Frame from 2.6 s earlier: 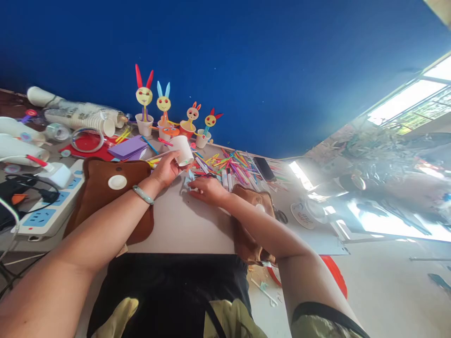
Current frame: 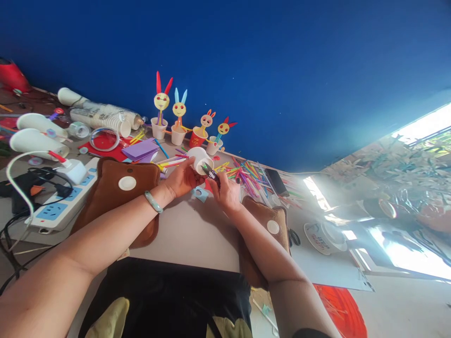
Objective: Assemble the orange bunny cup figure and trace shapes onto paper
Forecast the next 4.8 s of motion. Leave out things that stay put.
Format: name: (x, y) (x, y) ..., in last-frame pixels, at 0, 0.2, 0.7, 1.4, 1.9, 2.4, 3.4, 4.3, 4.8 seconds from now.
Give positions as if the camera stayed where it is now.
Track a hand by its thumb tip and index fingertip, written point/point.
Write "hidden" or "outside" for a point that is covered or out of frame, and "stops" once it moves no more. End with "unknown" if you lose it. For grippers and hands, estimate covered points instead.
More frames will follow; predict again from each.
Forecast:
white paper cup for the orange bunny figure: (201, 161) (201, 162) (202, 162) (194, 157) (204, 169) (206, 170) (207, 170) (210, 178) (209, 178)
small black thread snips: (211, 173) (211, 173) (211, 174) (198, 195) (195, 201) stops
left hand: (197, 154)/(205, 162) (197, 155)/(204, 163) (198, 156)/(206, 164) (191, 155)/(197, 156) (207, 181)/(206, 159) (206, 181)/(213, 167) (207, 182)/(210, 174) (208, 191)/(213, 175) (208, 191)/(212, 175)
right hand: (209, 179)/(213, 179) (209, 179)/(213, 179) (210, 180)/(213, 181) (199, 197)/(204, 196) (207, 181)/(213, 174) (204, 186)/(207, 177) (217, 169)/(217, 169) (210, 169)/(216, 175) (211, 170)/(215, 172)

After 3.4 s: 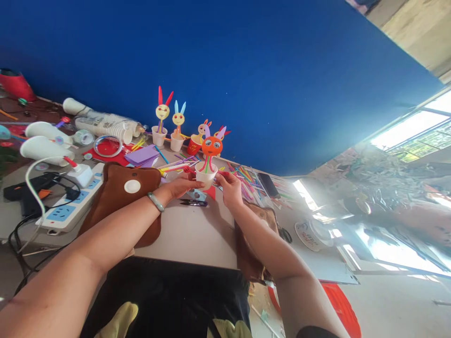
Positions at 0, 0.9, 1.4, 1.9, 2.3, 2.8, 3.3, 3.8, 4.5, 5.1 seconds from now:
left hand: (206, 184)/(208, 178) (207, 192)/(211, 178) (207, 193)/(210, 178) (203, 181)/(206, 175) (206, 182)/(208, 175) (203, 177)/(204, 165) (192, 162)/(193, 164) (191, 161)/(192, 165) (197, 175)/(200, 168) (195, 167)/(195, 167)
right hand: (215, 172)/(215, 173) (209, 173)/(214, 178) (209, 173)/(213, 176) (216, 170)/(218, 159) (203, 184)/(203, 175) (205, 182)/(205, 176) (201, 186)/(204, 175) (205, 185)/(207, 172) (205, 185)/(208, 174) (205, 186)/(204, 181)

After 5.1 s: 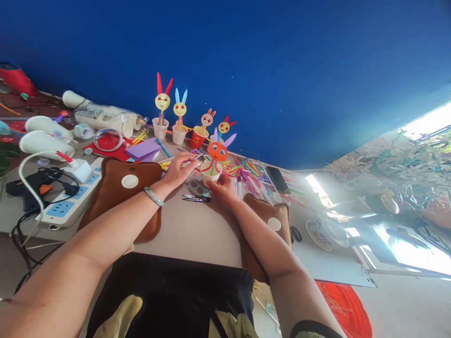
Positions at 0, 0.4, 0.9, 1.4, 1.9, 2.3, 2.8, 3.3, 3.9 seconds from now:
white paper cup for the orange bunny figure: (211, 171) (209, 173) (206, 174) (205, 177) (202, 183) (201, 181) (211, 172) (239, 154) (230, 152)
left hand: (197, 161)/(197, 162) (200, 167)/(202, 166) (200, 168)/(198, 173) (202, 171)/(202, 169) (205, 170)/(205, 169) (203, 166)/(203, 167) (197, 155)/(197, 155) (203, 166)/(200, 164) (203, 170)/(201, 168)
right hand: (207, 182)/(207, 176) (205, 183)/(208, 173) (204, 186)/(209, 171) (202, 187)/(203, 177) (200, 190)/(199, 182) (199, 189)/(199, 182) (207, 180)/(207, 176) (233, 157)/(237, 156) (226, 155)/(230, 155)

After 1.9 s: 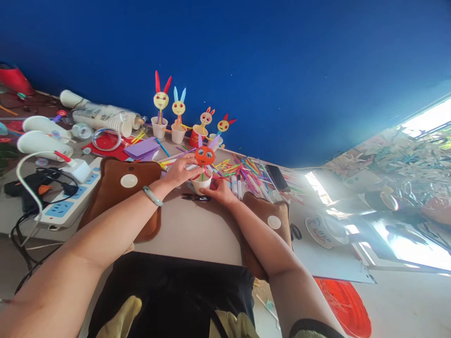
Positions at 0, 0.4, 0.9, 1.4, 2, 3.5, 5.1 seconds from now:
white paper cup for the orange bunny figure: (202, 181) (201, 180) (211, 171) (239, 152) (230, 151) (207, 167) (204, 171)
left hand: (205, 169)/(204, 168) (202, 165)/(202, 165) (196, 153)/(196, 154) (202, 165)/(199, 163) (203, 168)/(201, 167) (210, 179)/(207, 162) unknown
right hand: (200, 189)/(199, 181) (199, 188)/(198, 181) (207, 179)/(207, 174) (233, 156)/(236, 154) (226, 154)/(229, 154) (216, 170)/(216, 168) (214, 173)/(214, 175)

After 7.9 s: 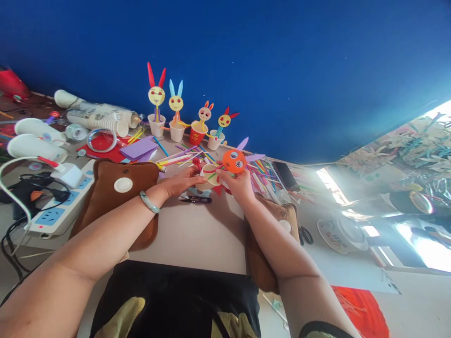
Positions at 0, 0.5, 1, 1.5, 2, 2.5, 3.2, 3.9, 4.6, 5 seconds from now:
white paper cup for the orange bunny figure: (207, 177) (205, 180) (205, 181) (206, 181) (204, 174) (205, 168) (214, 168) (203, 177) (200, 180) (196, 181)
left hand: (210, 178)/(215, 172) (207, 175)/(211, 172) (210, 177)/(214, 174) (210, 177)/(213, 174) (207, 167)/(210, 168) (199, 156)/(208, 161) (199, 160)/(199, 154) (199, 163)/(196, 157) (199, 158)/(197, 157) (198, 159)/(196, 157)
right hand: (216, 169)/(217, 166) (210, 174)/(214, 176) (214, 173)/(219, 180) (214, 172)/(219, 178) (225, 163)/(224, 163) (211, 175)/(219, 159) (209, 175)/(211, 172) (199, 190)/(200, 170) (197, 192)/(202, 173) (196, 194)/(199, 174)

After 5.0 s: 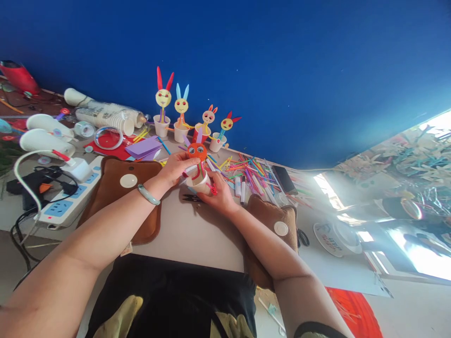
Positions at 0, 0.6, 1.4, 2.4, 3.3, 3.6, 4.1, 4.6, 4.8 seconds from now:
white paper cup for the orange bunny figure: (199, 180) (202, 180) (204, 180) (220, 167) (212, 168) (209, 165) (207, 162) (229, 158) (241, 151)
left hand: (203, 159)/(200, 157) (202, 158)/(199, 157) (204, 166)/(203, 161) (203, 159)/(200, 153) (215, 180)/(214, 172) unknown
right hand: (198, 193)/(202, 174) (198, 190)/(204, 171) (201, 191)/(203, 170) (212, 175)/(215, 167) (207, 178)/(210, 166) (208, 179)/(213, 164) (212, 174)/(212, 161) (236, 160)/(233, 161) (246, 154)/(243, 155)

